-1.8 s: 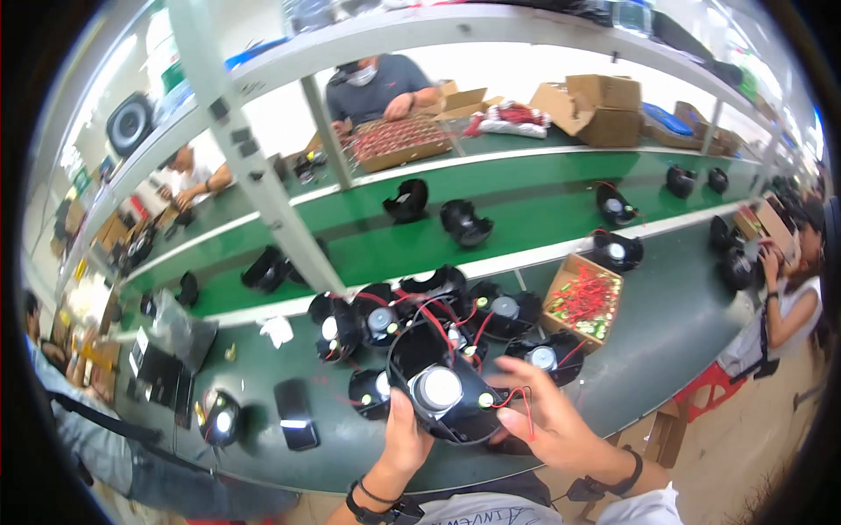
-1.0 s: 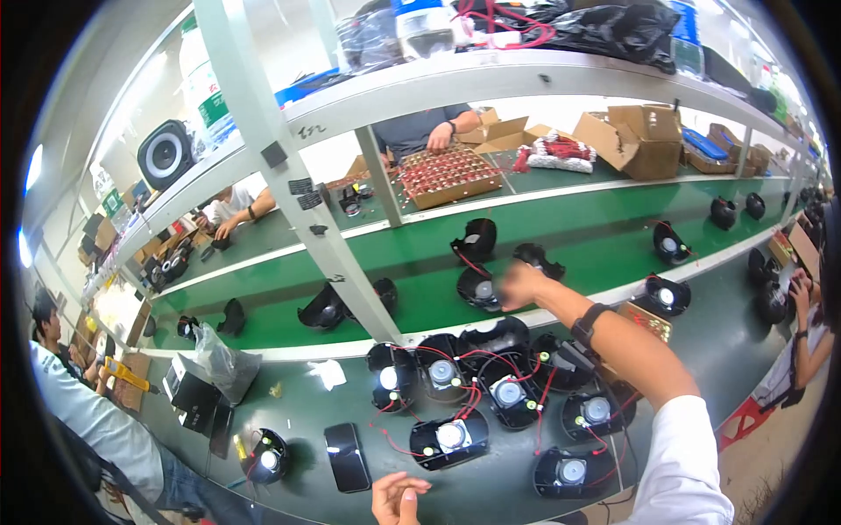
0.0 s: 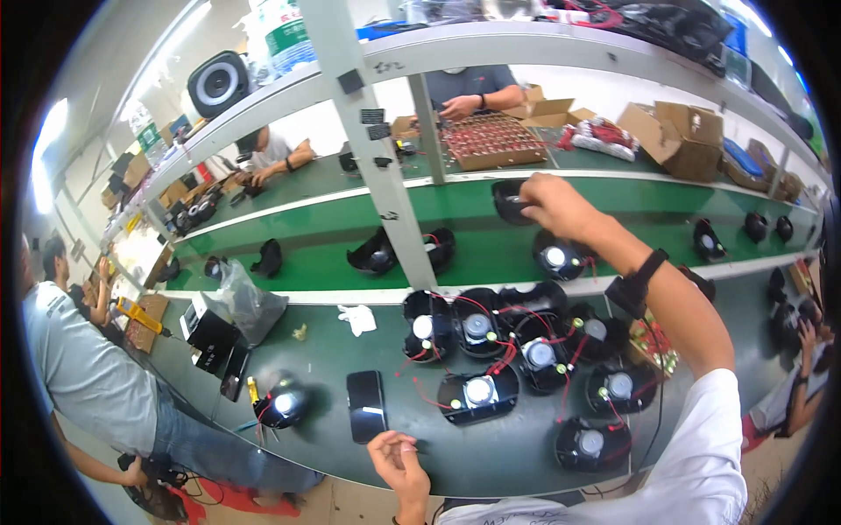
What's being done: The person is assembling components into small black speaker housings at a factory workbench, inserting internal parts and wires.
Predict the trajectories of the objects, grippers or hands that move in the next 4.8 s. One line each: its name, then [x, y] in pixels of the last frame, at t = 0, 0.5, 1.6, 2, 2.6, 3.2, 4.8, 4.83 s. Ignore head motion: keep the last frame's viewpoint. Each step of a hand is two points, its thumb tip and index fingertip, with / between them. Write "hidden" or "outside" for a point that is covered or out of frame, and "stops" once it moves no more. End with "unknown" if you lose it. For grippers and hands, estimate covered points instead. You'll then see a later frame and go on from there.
black speaker half-shell with driver and wires: [515, 199] [478, 472] [503, 453] [505, 461] [487, 462] [466, 456] [475, 462] [472, 465]
green battery with red lead: hidden hidden [672, 250] [702, 248] [540, 482] [515, 473] [471, 480] [466, 480]
left hand: [405, 443]/[392, 432] [475, 481]/[450, 446] [497, 465]/[470, 424] [496, 466]/[469, 424] [484, 470]/[465, 425] [492, 496]/[419, 446] [490, 486]/[461, 444] [486, 488]/[458, 443]
right hand: [528, 214]/[531, 205] [565, 485]/[564, 478] [673, 261]/[672, 237] [699, 263]/[697, 244] [535, 487]/[537, 469] [521, 479]/[535, 462] [485, 495]/[473, 482] [485, 494]/[470, 479]

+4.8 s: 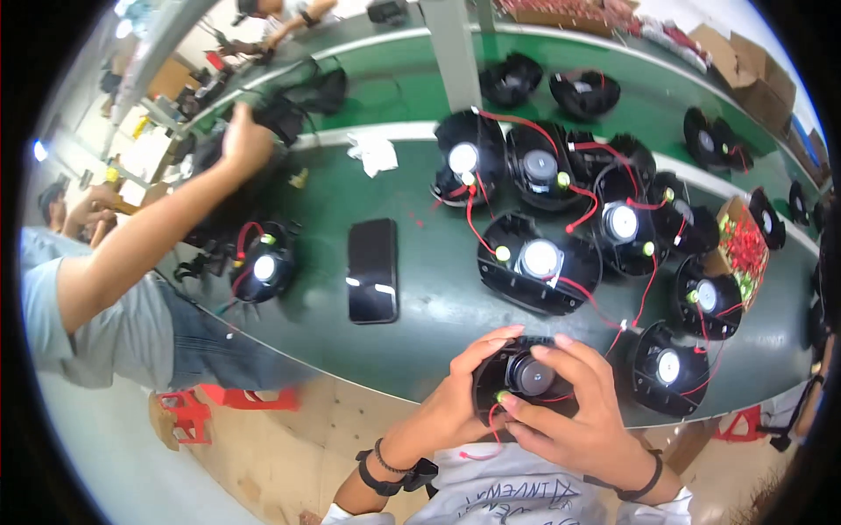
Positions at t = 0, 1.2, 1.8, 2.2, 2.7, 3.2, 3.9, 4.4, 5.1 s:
black speaker half-shell with driver and wires: [530, 378] [488, 363] [507, 355] [515, 350] [502, 351] [508, 361] [451, 367] [461, 355] [471, 371]
green battery with red lead: [505, 398] [465, 363] [482, 353] [491, 344] [475, 364] [487, 387] [409, 357] [440, 324] hidden
empty black housing cover: [510, 79] [510, 79] [510, 79] [510, 79] [510, 79] [510, 79] [510, 79] [611, 82] [551, 472]
left hand: [526, 411]/[507, 337] [469, 391]/[464, 388] [479, 380]/[474, 376] [494, 373]/[455, 313] [493, 373]/[443, 308] [516, 405]/[446, 343] [392, 373]/[421, 347] [439, 334]/[429, 302] [495, 352]/[496, 307]
right hand: [525, 421]/[514, 398] [501, 396]/[497, 331] [492, 381]/[517, 320] [500, 375]/[527, 316] [541, 391]/[540, 371] [543, 394]/[551, 385] [463, 459]/[453, 424] [619, 115]/[610, 94] [569, 505]/[603, 421]

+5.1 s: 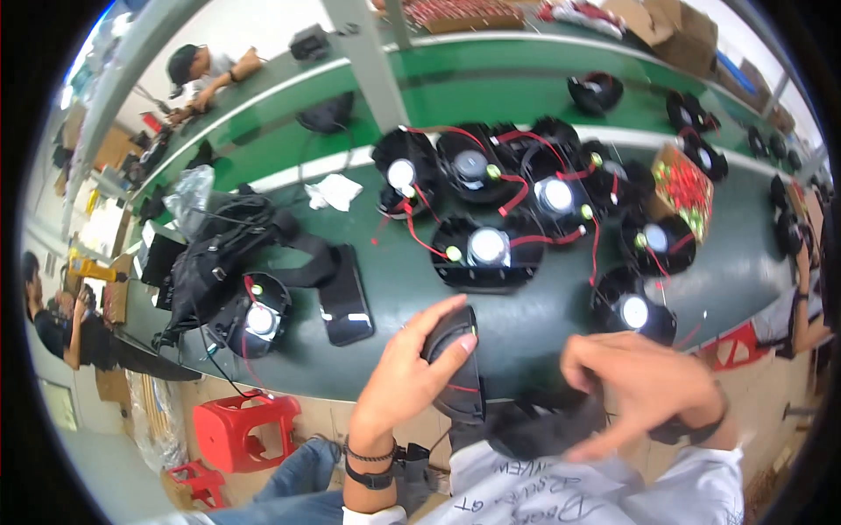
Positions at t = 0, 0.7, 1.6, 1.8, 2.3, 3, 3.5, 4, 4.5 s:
black speaker half-shell with driver and wires: [453, 364] [483, 349] [498, 342] [518, 346] [519, 339] [547, 349] [591, 49] [622, 52] [622, 52]
empty black housing cover: [545, 423] [528, 356] [540, 344] [556, 348] [558, 339] [595, 352] [604, 60] [635, 58] [635, 58]
black speaker half-shell with driver and wires: [595, 92] [595, 92] [595, 92] [595, 92] [595, 92] [595, 92] [595, 92] [595, 92] [677, 58]
left hand: [469, 340]/[460, 302] [489, 361]/[497, 317] [477, 342]/[485, 310] [472, 355]/[466, 318] [460, 367]/[491, 329] [440, 371]/[468, 316] [466, 332]/[440, 271] [458, 371]/[454, 353] [474, 372]/[451, 344]
right hand: [578, 454]/[582, 371] [533, 353]/[519, 324] [536, 365]/[548, 317] [499, 426]/[574, 316] [601, 364]/[543, 323] [549, 443]/[561, 308] [557, 110]/[592, 69] [580, 112]/[602, 78] [656, 120]/[656, 92]

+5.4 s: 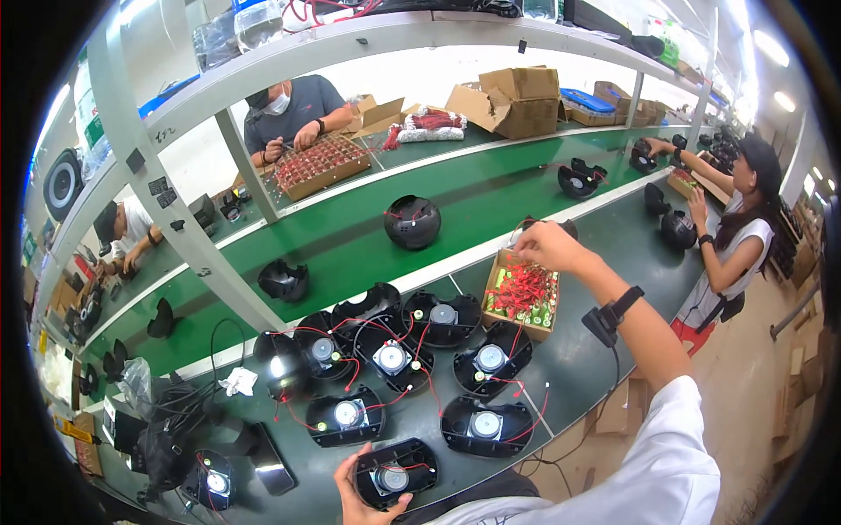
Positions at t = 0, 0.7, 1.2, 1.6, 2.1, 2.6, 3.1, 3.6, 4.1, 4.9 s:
black speaker half-shell with driver and wires: [394, 474] [395, 473] [284, 480] [286, 433] stops
empty black housing cover: [367, 304] [367, 304] [367, 304] [367, 305] [347, 314] [394, 478] [394, 468] [417, 443] [410, 413] [410, 413]
black speaker half-shell with driver and wires: [346, 416] [346, 416] [346, 416] [346, 416] [346, 416] [346, 416] [346, 416] [353, 403] [381, 499] [392, 493]
black speaker half-shell with driver and wires: [486, 425] [486, 425] [486, 425] [486, 425] [486, 425] [501, 416] stops
left hand: [411, 495]/[354, 454] [421, 494]/[356, 456] [316, 491]/[250, 475] [317, 445]/[254, 429] [354, 507]/[256, 487] [407, 496]/[348, 465] [386, 495]/[327, 448] [348, 436]/[331, 392] outside/[350, 500] [371, 519]/[363, 517]
right hand: [522, 254]/[518, 251] [506, 267]/[512, 260] [452, 284]/[450, 269] [397, 285]/[400, 269] [404, 285]/[399, 264] [465, 465]/[458, 452] [438, 493]/[446, 447] [440, 459]/[437, 452] outside/[392, 469] [404, 515]/[409, 472]

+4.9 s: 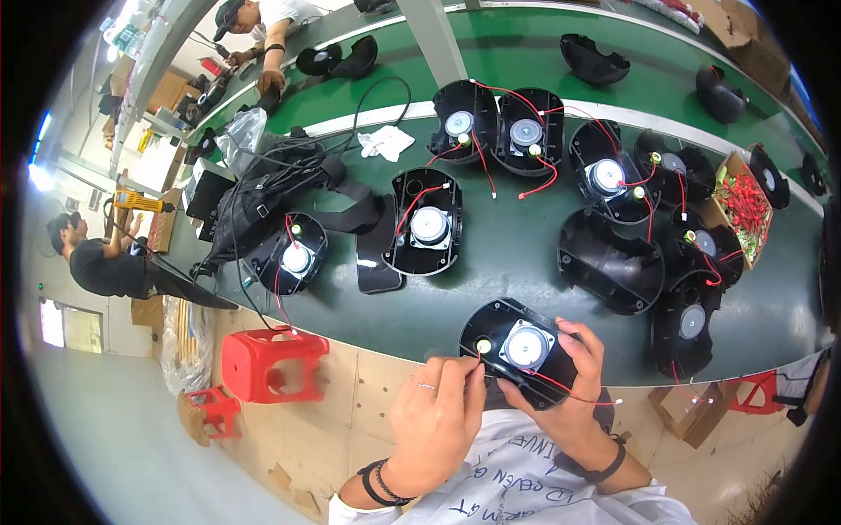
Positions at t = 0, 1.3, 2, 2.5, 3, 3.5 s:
black speaker half-shell with driver and wires: [520, 350] [524, 345] [545, 350] [542, 345] [534, 342] [541, 322]
left hand: [473, 373]/[469, 367] [484, 359]/[485, 372] [518, 377]/[492, 312] [516, 370]/[485, 306] [518, 335]/[463, 303] [533, 365]/[462, 299]
right hand: [506, 382]/[564, 335] [513, 378]/[568, 331] [538, 384]/[585, 317] [521, 383]/[569, 312] [531, 374]/[575, 308] [568, 368]/[581, 355]

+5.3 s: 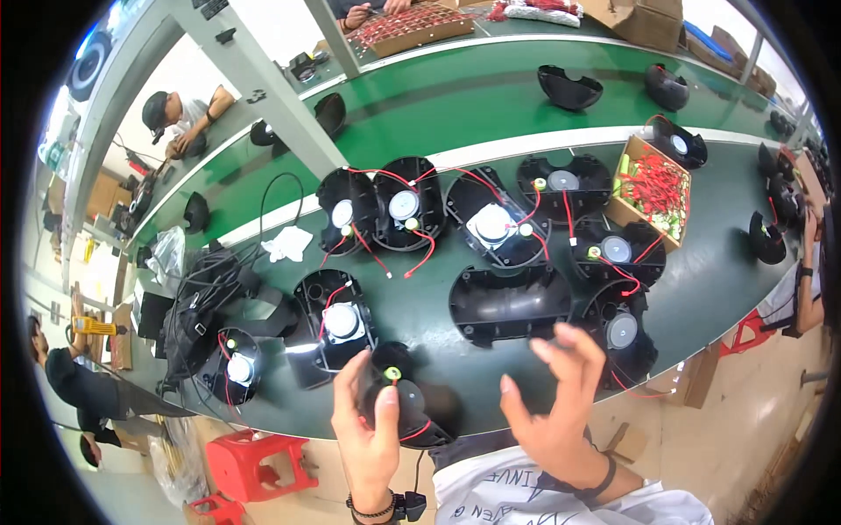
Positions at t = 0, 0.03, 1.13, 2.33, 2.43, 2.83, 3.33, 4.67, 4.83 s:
empty black housing cover: [510, 304] [510, 304] [477, 373] [495, 396] [534, 415] [662, 338] [492, 90] [575, 48] [575, 48]
black speaker half-shell with driver and wires: [407, 396] [407, 397] [420, 382] [441, 399] [473, 420] [626, 336] [474, 85] [553, 43] [553, 43]
black speaker half-shell with driver and wires: [766, 238] [766, 238] [766, 238] [766, 238] [766, 238] [766, 238] [757, 239] [602, 277] [604, 279]
left hand: [388, 390]/[367, 354] [392, 390]/[370, 353] [435, 376]/[431, 328] [428, 376]/[440, 327] [410, 420]/[451, 336] [571, 433]/[605, 192] [496, 114]/[454, 70] [606, 290]/[582, 235] [596, 287]/[571, 234]
right hand: [514, 384]/[534, 342] [511, 380]/[533, 333] [483, 368]/[486, 309] [502, 345]/[481, 323] [545, 339]/[514, 320] [680, 185]/[647, 185] [776, 251]/[783, 268] [675, 317]/[696, 244] [654, 303]/[672, 265]

